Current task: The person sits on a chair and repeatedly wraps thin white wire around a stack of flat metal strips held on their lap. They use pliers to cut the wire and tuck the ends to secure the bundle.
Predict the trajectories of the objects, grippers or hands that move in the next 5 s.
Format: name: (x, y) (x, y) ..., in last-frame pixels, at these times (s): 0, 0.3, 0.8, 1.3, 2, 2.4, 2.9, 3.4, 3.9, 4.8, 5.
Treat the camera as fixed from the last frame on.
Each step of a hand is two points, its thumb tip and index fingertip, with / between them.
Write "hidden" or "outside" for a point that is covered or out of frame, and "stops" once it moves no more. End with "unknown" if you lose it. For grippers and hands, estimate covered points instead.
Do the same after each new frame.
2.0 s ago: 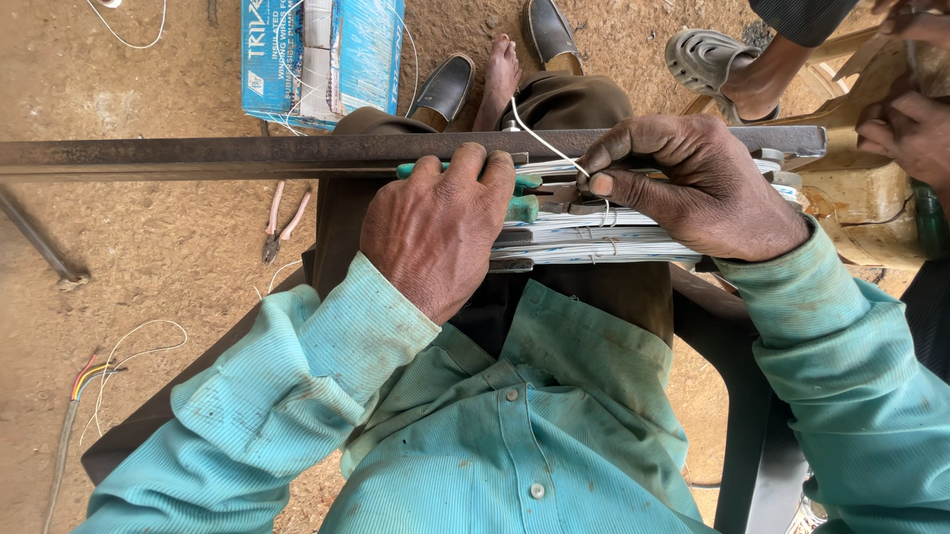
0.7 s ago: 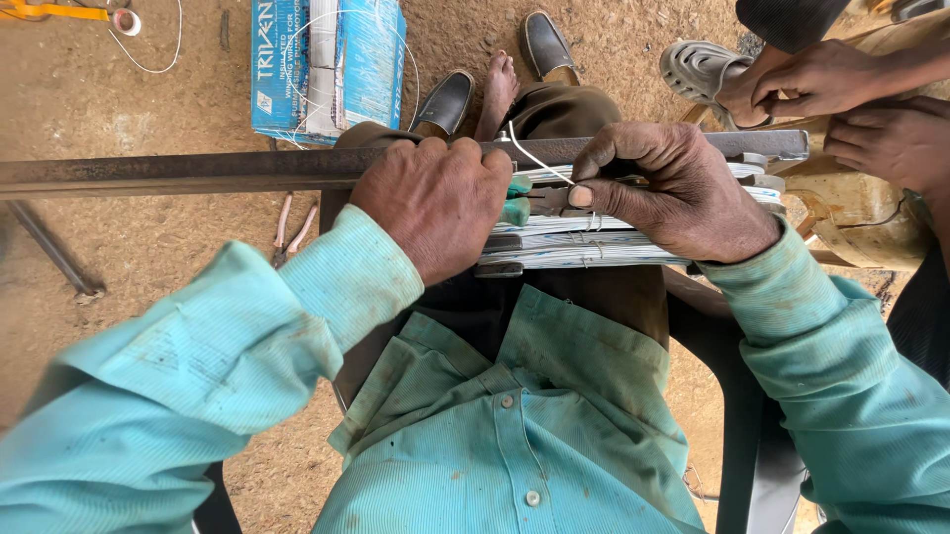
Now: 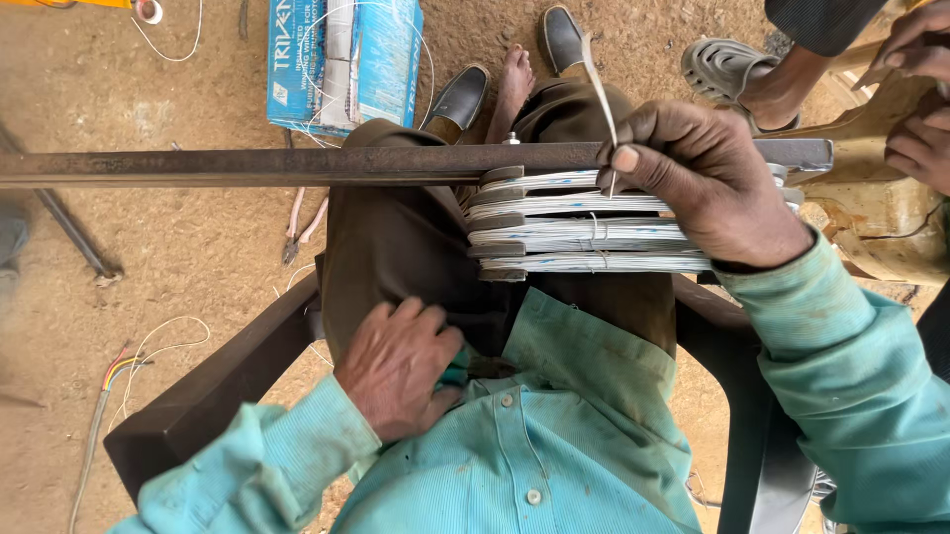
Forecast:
short piece of white wire: (607, 116) (593, 149) (528, 172) (535, 240) (535, 235) (535, 236) (540, 256) (551, 250) (555, 250) (549, 245) (547, 247)
long metal bar with white wire coils: (514, 160) (514, 160) (516, 157) (488, 162) (479, 163) (476, 170) (475, 164) (480, 161) (480, 166) (482, 159) (484, 158)
left hand: (462, 384)/(453, 338) (592, 188)/(571, 141) (556, 174)/(553, 157) (529, 241)/(545, 226) (525, 237)/(534, 218) (528, 237)/(537, 218) (533, 249)/(542, 235) (551, 247)/(548, 241) (555, 253)/(553, 247) (558, 247)/(549, 240) (552, 240)/(551, 240)
right hand: (622, 156)/(613, 164) (605, 185)/(596, 179) (606, 191)/(595, 176) (590, 228)/(579, 196) (595, 229)/(573, 192) (590, 228)/(572, 196) (586, 227)/(570, 210) (588, 235)/(553, 204) (579, 249)/(554, 208) (592, 224)/(575, 198) (596, 208)/(579, 188)

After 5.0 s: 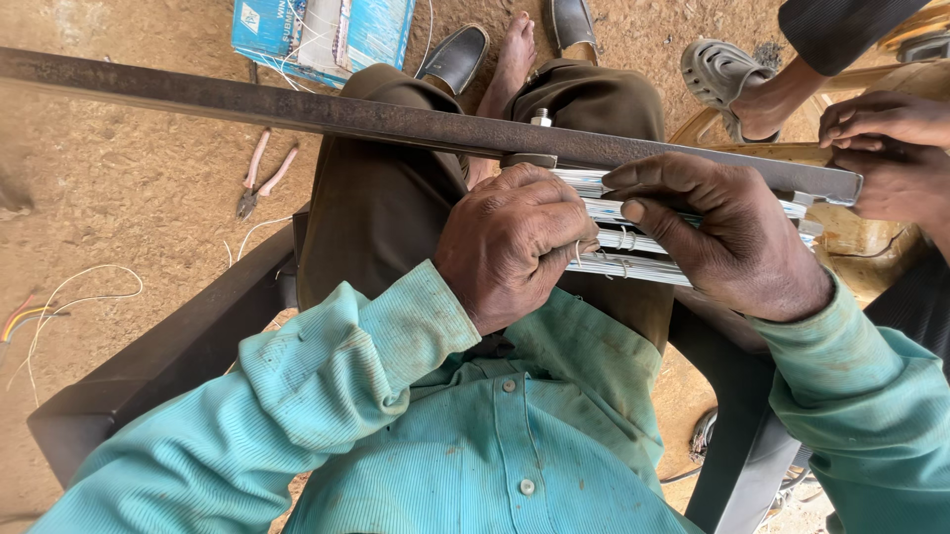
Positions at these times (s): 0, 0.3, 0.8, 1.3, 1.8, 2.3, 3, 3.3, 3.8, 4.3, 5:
short piece of white wire: (577, 248) (580, 248) (586, 248) (597, 237) (614, 182) (597, 210) (600, 211) (603, 217) (604, 201) (605, 186) (602, 198)
left hand: (583, 241)/(584, 242) (581, 242)/(581, 245) (584, 242)/(580, 237) (593, 228)/(583, 227) (592, 201)/(584, 198) (583, 277)/(562, 274) (597, 274)/(579, 270) (605, 212)/(593, 211) (596, 225)/(591, 238) (612, 202)/(598, 190) (601, 228)/(585, 232)
right hand: (629, 214)/(611, 191) (625, 214)/(615, 189) (624, 214)/(622, 179) (623, 210)/(626, 175) (629, 206)/(630, 183) (620, 217)/(614, 201) (623, 218)/(606, 195) (625, 225)/(609, 200) (620, 225)/(612, 195) (621, 220)/(614, 199) (619, 223)/(618, 205)

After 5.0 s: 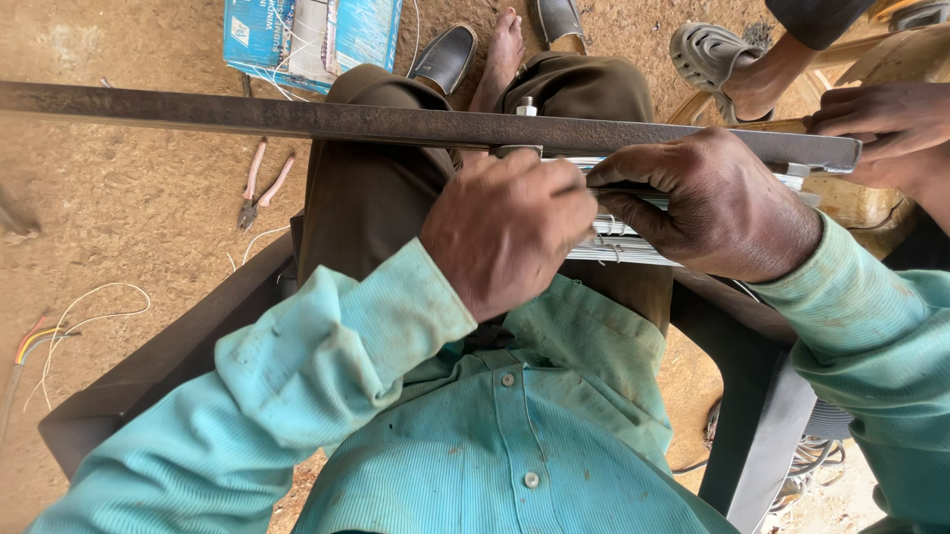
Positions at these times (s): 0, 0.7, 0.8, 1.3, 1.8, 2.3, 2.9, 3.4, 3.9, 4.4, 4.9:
short piece of white wire: (587, 182) (585, 194) (584, 194) (592, 199) (591, 196) (585, 193) (582, 202) (577, 203) (578, 202) (577, 202) (584, 173)
left hand: (588, 212)/(573, 217) (570, 229)/(567, 228) (572, 229)/(568, 230) (585, 228)/(574, 218) (581, 211)/(575, 200) (583, 203)/(579, 196) (574, 214)/(576, 206) (576, 213)/(571, 197) (576, 213)/(571, 196) (575, 213)/(571, 196) (597, 184)/(585, 178)

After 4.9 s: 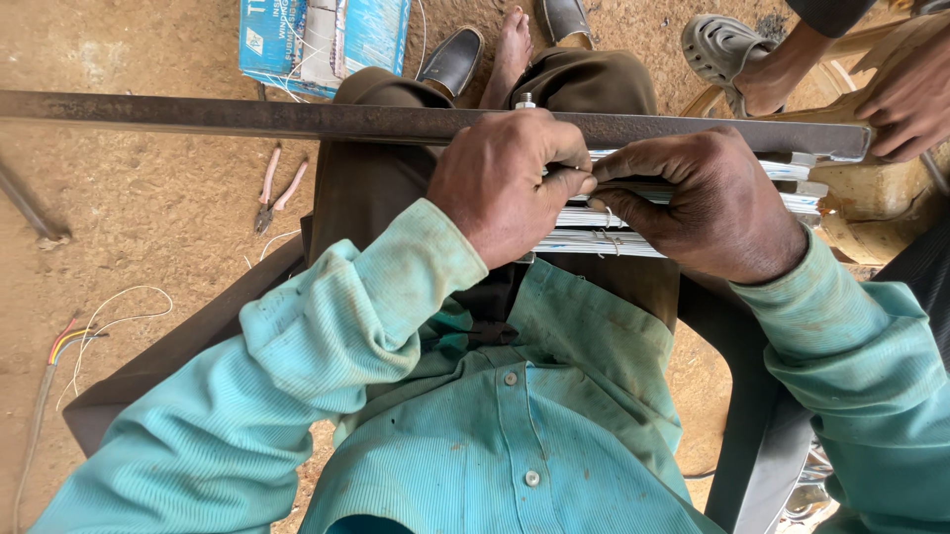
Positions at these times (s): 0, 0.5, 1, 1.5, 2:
short piece of white wire: (580, 172) (584, 206) (583, 221) (575, 181) (595, 172)
left hand: (593, 183)/(581, 177) (566, 237)/(572, 230) (576, 237)/(575, 218) (587, 186)/(570, 174) (585, 201)/(596, 176)
right hand: (602, 205)/(595, 182) (605, 225)/(588, 196) (604, 229)/(579, 191) (604, 222)/(595, 190) (601, 223)/(624, 190)

